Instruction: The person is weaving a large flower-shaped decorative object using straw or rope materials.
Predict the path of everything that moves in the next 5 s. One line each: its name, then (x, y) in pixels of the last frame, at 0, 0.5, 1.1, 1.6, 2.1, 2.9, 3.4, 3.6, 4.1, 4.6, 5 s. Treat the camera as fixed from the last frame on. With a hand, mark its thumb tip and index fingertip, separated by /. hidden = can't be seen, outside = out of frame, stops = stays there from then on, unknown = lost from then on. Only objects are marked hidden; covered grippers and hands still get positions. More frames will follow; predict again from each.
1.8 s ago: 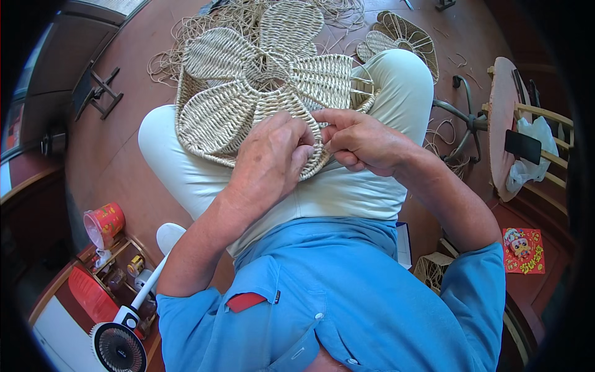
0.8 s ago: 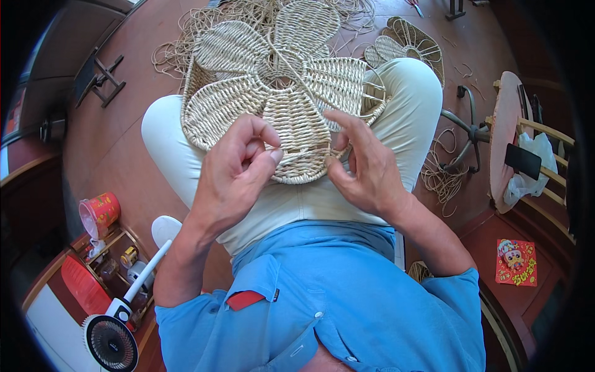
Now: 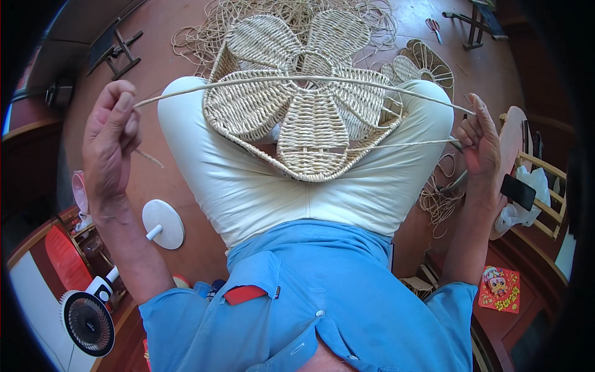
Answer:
straw rope weaving strand: (297, 78) (362, 103) (398, 127) (397, 124) (404, 127) (416, 124) (418, 134) (359, 100) (199, 165) (188, 174) (174, 168)
left hand: (124, 93)/(134, 88) (305, 111)/(311, 108) (300, 163)/(303, 152) (289, 165)/(296, 150) (286, 157)/(300, 145) (281, 154)/(290, 122) (288, 160)/(286, 125) (299, 162)/(302, 162) (101, 161)/(107, 158) (80, 183)/(83, 179) (72, 171)/(74, 168)
right hand: (481, 102)/(470, 96) (431, 84)/(433, 53) (353, 154)/(355, 149) (340, 160)/(341, 155) (323, 161)/(329, 156) (316, 156)/(316, 146) (299, 155)/(301, 149) (333, 82)/(329, 77) (391, 108)/(388, 103) (338, 139)/(338, 132) (284, 156)/(297, 156)

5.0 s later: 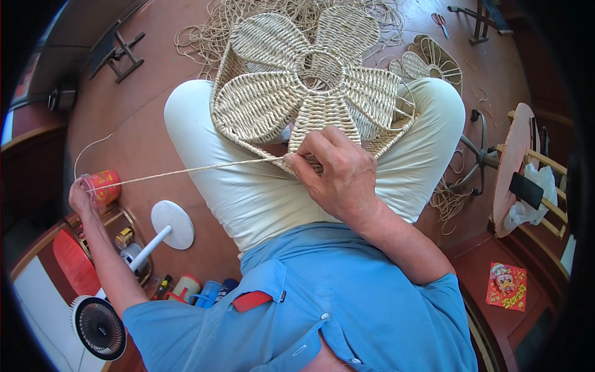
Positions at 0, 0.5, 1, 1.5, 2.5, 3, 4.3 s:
straw rope weaving strand: (181, 170) (208, 156) (219, 143) (219, 142) (222, 152) (220, 150) (374, 86)
left hand: (78, 176)/(80, 173) (253, 181)/(251, 130) (280, 197)/(279, 136) (288, 179)/(279, 138) (290, 169)/(302, 145) (289, 170)/(297, 135) (244, 141)/(250, 156)
right hand: (294, 158)/(308, 158) (292, 152)/(308, 154) (302, 161)/(309, 156) (313, 173)/(311, 160) (322, 182)/(313, 167) (316, 172)/(317, 161) (534, 92)/(520, 67)

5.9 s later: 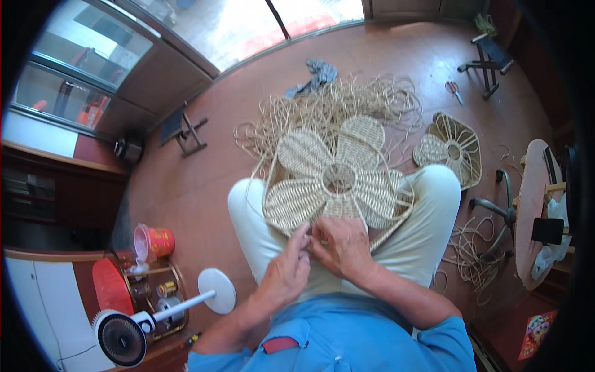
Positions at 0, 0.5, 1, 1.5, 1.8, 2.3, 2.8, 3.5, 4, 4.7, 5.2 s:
straw rope weaving strand: (367, 144) (372, 150) (372, 145) (370, 140) (369, 143) (305, 253) (277, 244) (235, 220) stops
left hand: (305, 258)/(302, 224) (302, 245)/(310, 220) (314, 253)/(328, 229) (315, 251)/(326, 228) (304, 251)/(317, 227) (270, 238)/(281, 215) (192, 224)/(195, 219) (315, 251)/(315, 244) (323, 252)/(323, 246) (334, 243)/(330, 241) (330, 242)/(333, 237)
right hand: (314, 240)/(321, 234) (332, 249)/(334, 242) (334, 256)/(337, 249) (333, 252)/(336, 244) (329, 249)/(330, 243) (394, 226)/(396, 218) (389, 254)/(386, 250) (352, 250)/(350, 243) (352, 254)/(349, 246) (376, 248)/(381, 202) (371, 248)/(366, 198)

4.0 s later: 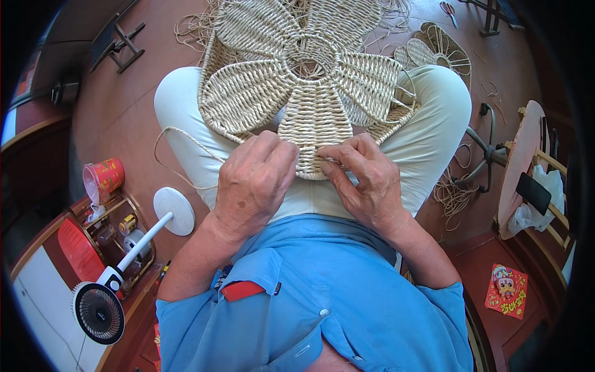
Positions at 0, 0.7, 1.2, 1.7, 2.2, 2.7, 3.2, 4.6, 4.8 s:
straw rope weaving strand: (167, 128) (168, 131) (171, 129) (171, 129) (175, 128) (177, 127) (177, 127) (435, 160) (435, 161)
left hand: (291, 162)/(291, 154) (306, 150)/(301, 147) (300, 148)/(305, 140) (304, 153)/(309, 144) (312, 155)/(315, 147) (315, 148)/(320, 141) (326, 153)/(330, 145) (228, 86)/(239, 84) (259, 110)/(262, 105)
right hand: (330, 165)/(328, 154) (363, 160)/(370, 100) (356, 159)/(350, 92) (357, 161)/(348, 94) (354, 161)/(347, 93) (338, 148)/(344, 92) (342, 150)/(342, 91) (527, 156)/(527, 150) (516, 148)/(523, 139)

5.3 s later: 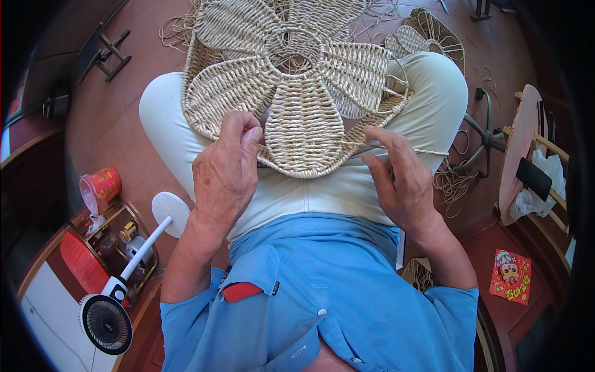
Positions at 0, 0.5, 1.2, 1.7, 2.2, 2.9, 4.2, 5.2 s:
straw rope weaving strand: (418, 151) (357, 151) (358, 143) (360, 139) (414, 122) (416, 133) (412, 137) (416, 143)
left hand: (253, 131)/(252, 126) (262, 154)/(260, 138) (284, 175)/(300, 151) (330, 174)/(354, 143) (330, 174)/(345, 143) (310, 166)/(329, 145) (320, 158)/(333, 145) (329, 146)/(331, 136)
right hand: (368, 158)/(370, 132) (370, 156)/(376, 150) (375, 144)/(390, 151) (373, 134)/(383, 134) (362, 148)/(356, 130) (350, 151)/(340, 117) (336, 150)/(321, 131) (341, 147)/(325, 132)

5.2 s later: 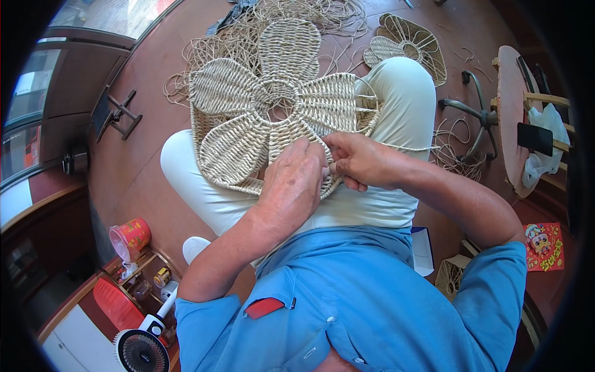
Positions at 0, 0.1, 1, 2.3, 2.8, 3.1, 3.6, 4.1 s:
straw rope weaving strand: (400, 148) (400, 148) (187, 109) (290, 114) (274, 91) (268, 86) (276, 87) (271, 83)
left hand: (323, 171)/(322, 161) (326, 173)/(327, 159) (82, 125)/(70, 103) (279, 160)/(281, 150) (314, 181)/(320, 169) (317, 185)/(330, 165) (312, 178)/(319, 165) (318, 168)/(314, 163)
right hand: (335, 169)/(320, 159) (336, 170)/(319, 156) (335, 158)/(345, 147) (345, 161)/(344, 156) (346, 166)/(329, 139) (342, 168)/(326, 142) (330, 169)/(318, 145) (332, 171)/(316, 156)

